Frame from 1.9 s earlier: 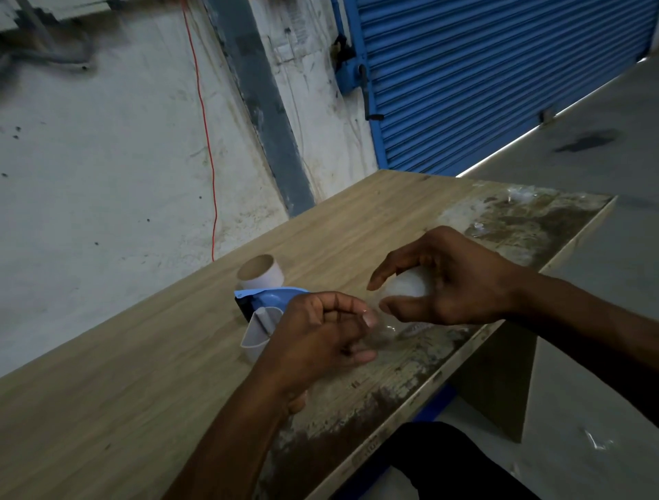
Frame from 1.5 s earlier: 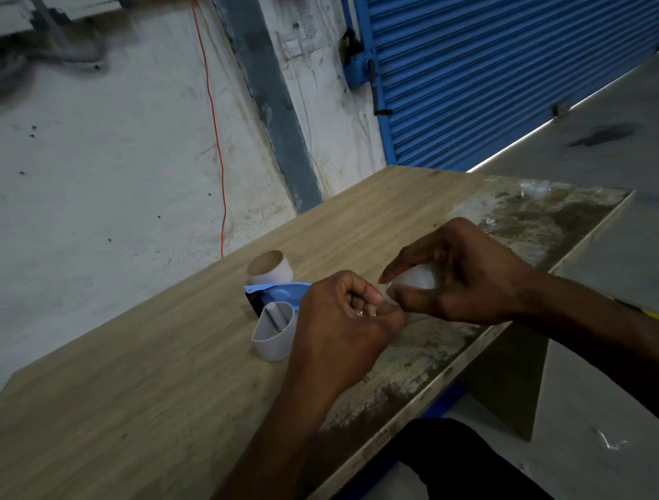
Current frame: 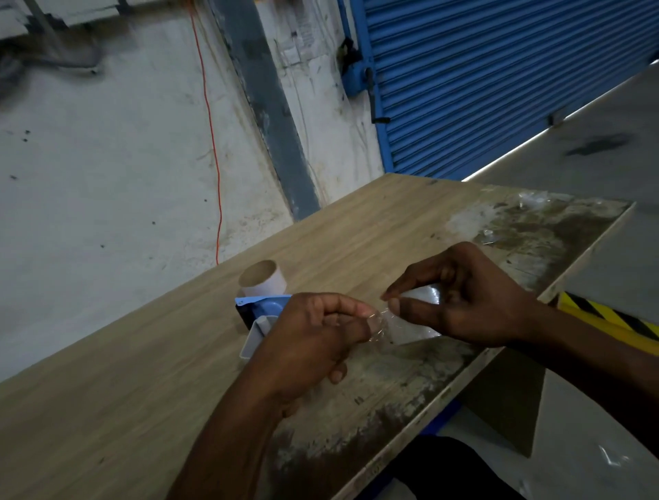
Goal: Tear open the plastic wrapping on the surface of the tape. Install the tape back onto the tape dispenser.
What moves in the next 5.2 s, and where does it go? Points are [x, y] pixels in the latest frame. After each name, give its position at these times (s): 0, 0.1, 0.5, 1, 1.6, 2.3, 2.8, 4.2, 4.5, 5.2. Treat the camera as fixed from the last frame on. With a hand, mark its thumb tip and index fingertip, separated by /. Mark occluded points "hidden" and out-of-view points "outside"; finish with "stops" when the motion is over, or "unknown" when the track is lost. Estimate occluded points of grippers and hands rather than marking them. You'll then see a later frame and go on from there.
clear tape roll: [416, 316] [420, 317] [420, 317] [456, 286] [579, 229] [583, 219] [554, 223] hidden [350, 386] [293, 369]
clear plastic wrapping scrap: [376, 327] [384, 327] [385, 330] [326, 310] [473, 215] [495, 225] hidden hidden hidden hidden
left hand: [378, 323]/[378, 320] [378, 324]/[382, 320] [385, 331]/[395, 334] [310, 300]/[329, 293] [475, 207]/[467, 214] [488, 225]/[493, 212] [468, 183]/[466, 195] [306, 374]/[308, 345] [289, 342]/[292, 345] [213, 340]/[217, 346]
right hand: [394, 301]/[386, 298] [395, 302]/[386, 298] [397, 299]/[389, 296] [438, 266]/[428, 265] [574, 170]/[557, 187] [593, 168]/[580, 183] [570, 167]/[540, 184] unknown

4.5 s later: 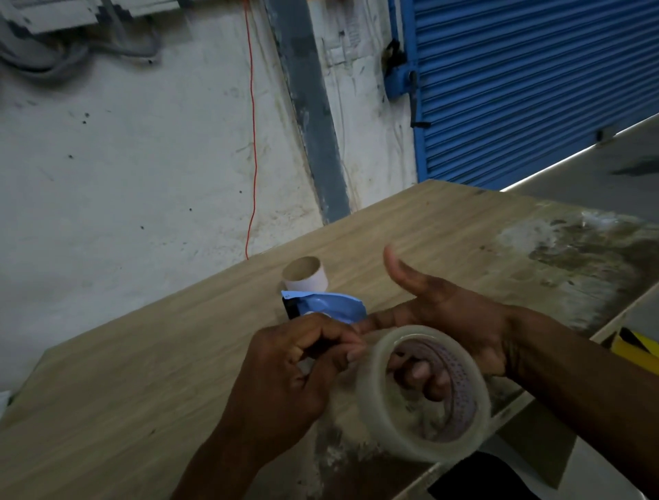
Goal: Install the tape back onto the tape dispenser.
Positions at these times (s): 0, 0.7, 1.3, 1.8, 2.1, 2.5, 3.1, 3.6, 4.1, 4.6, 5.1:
clear tape roll: [422, 394] [354, 368] [352, 362] [343, 358] [344, 363] [333, 353] [311, 331] [305, 328] [319, 324] [314, 322] [313, 329]
blue tape dispenser: [324, 307] [324, 307] [324, 307] [324, 307] [324, 307] [324, 307] [324, 307] [324, 307] [324, 307] [297, 321] [302, 321]
left hand: [359, 342]/[362, 345] [274, 330]/[281, 337] [279, 343]/[292, 341] [293, 352]/[254, 338] [283, 346]/[281, 334] [275, 325]/[280, 318] [282, 293]/[284, 290] [274, 306]/[277, 305] [271, 310]/[274, 310] [270, 308]/[274, 306] [276, 317]/[275, 315]
right hand: [381, 263]/[349, 360] [362, 334]/[340, 326] [358, 327]/[331, 321] [350, 329]/[324, 323] [351, 330]/[330, 323] [345, 323]/[318, 311] [328, 309]/[339, 309] [273, 345]/[318, 294] [301, 353]/[321, 289] [286, 350]/[310, 287] [291, 361]/[318, 299]

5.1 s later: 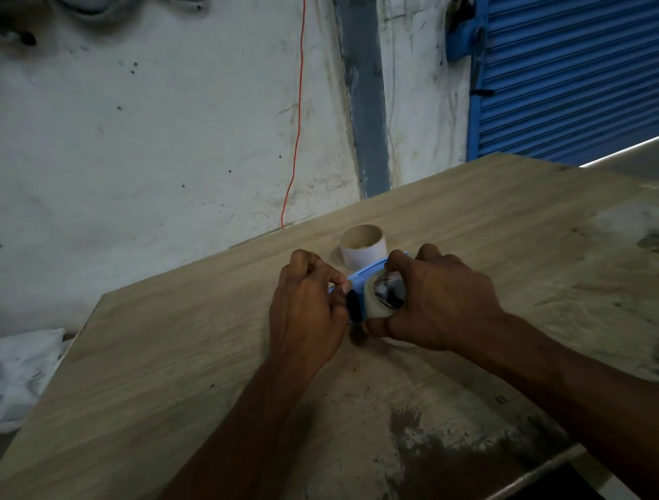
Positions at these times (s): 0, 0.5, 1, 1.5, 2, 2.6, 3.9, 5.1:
clear tape roll: [385, 301] [378, 303] [400, 317] [394, 326] [384, 338] [375, 337] [377, 351] [377, 348]
blue tape dispenser: [361, 292] [358, 298] [365, 298] [363, 305] [357, 312] [354, 310] [329, 333] [332, 329]
left hand: [341, 284]/[341, 283] [331, 286]/[333, 285] [329, 289]/[330, 286] [324, 297]/[325, 299] [319, 301]/[322, 308] [315, 314]/[318, 316] [295, 303]/[297, 307] [304, 315]/[305, 311]
right hand: [362, 332]/[389, 269] [351, 334]/[378, 263] [387, 269]/[377, 269] [389, 280]/[379, 277] [386, 289]/[378, 283] [387, 288]/[378, 283] [333, 373]/[337, 287] [339, 370]/[342, 305]

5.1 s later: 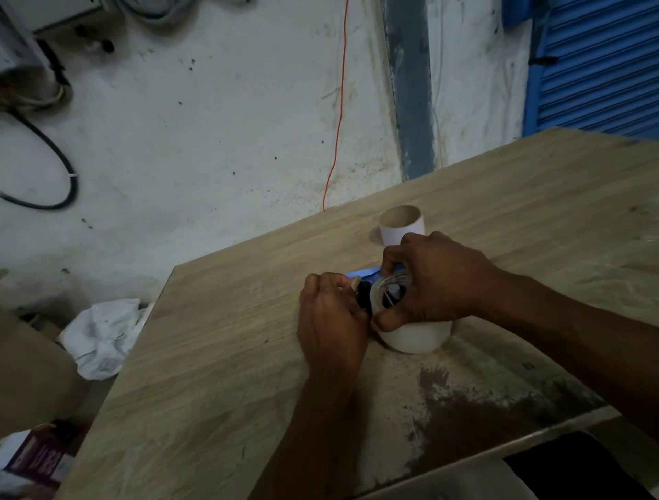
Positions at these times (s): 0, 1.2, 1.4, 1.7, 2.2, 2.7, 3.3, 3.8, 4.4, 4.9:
clear tape roll: [410, 313] [403, 315] [404, 314] [413, 317] [420, 307] [416, 301] [430, 306] [440, 313] [431, 318] [451, 336]
blue tape dispenser: [369, 285] [376, 285] [377, 281] [382, 283] [383, 286] [379, 286] [397, 295] [399, 301] [391, 306] [402, 319]
short strip of clear tape: hidden hidden hidden hidden hidden hidden hidden [362, 318] [353, 323] [365, 333]
left hand: [345, 285]/[346, 282] [349, 297]/[333, 268] [365, 305]/[355, 267] [369, 304]/[349, 271] [364, 308]/[345, 286] [357, 292]/[353, 293] [386, 311]/[372, 306] [347, 320]/[340, 324] [343, 340]/[337, 314] [358, 330]/[350, 330]
right hand: [375, 329]/[379, 276] [393, 354]/[376, 251] [399, 354]/[383, 249] [400, 345]/[385, 252] [425, 335]/[401, 267] [412, 347]/[404, 258] [419, 358]/[399, 246] [463, 355]/[410, 262] [438, 374]/[404, 267] [479, 399]/[427, 299]

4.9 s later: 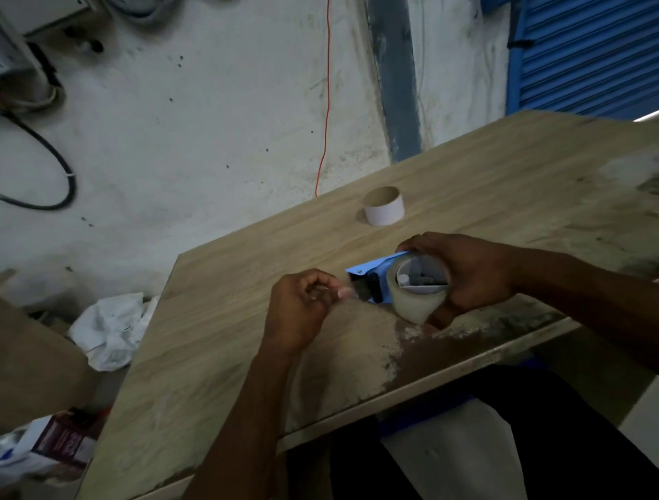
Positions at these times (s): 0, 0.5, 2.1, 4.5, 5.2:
clear tape roll: [418, 288] [401, 294] [445, 297] [536, 259] outside
blue tape dispenser: [379, 277] [376, 282] [396, 291] [474, 241] outside
short strip of clear tape: [350, 293] [343, 299] [338, 296] [415, 229] outside
left hand: [344, 291]/[337, 290] [328, 295]/[333, 294] [324, 282]/[314, 267] [400, 231]/[424, 217] outside
right hand: [438, 331]/[400, 261] [400, 333]/[374, 242] [456, 312]/[396, 268] [532, 256]/[488, 217] outside

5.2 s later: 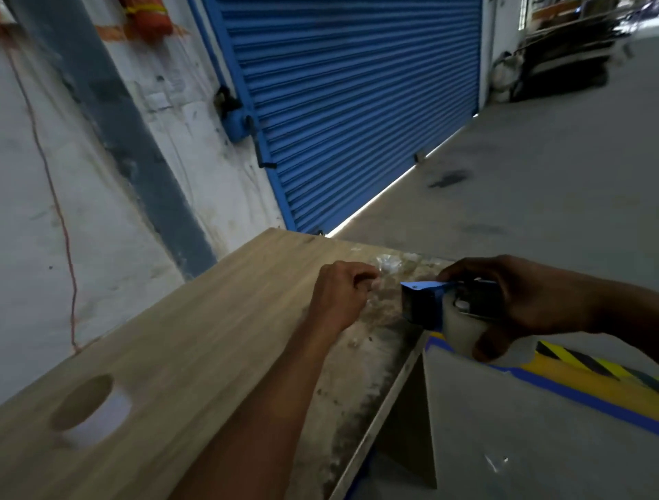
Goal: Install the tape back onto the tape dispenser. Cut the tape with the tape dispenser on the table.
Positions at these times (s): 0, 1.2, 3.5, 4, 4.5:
clear tape roll: [479, 323] [389, 375] hidden hidden outside
blue tape dispenser: [432, 303] [336, 354] outside outside outside
left hand: [372, 279]/[376, 269] [266, 329]/[277, 330] outside unknown
right hand: [490, 361]/[439, 288] [398, 426]/[343, 327] unknown

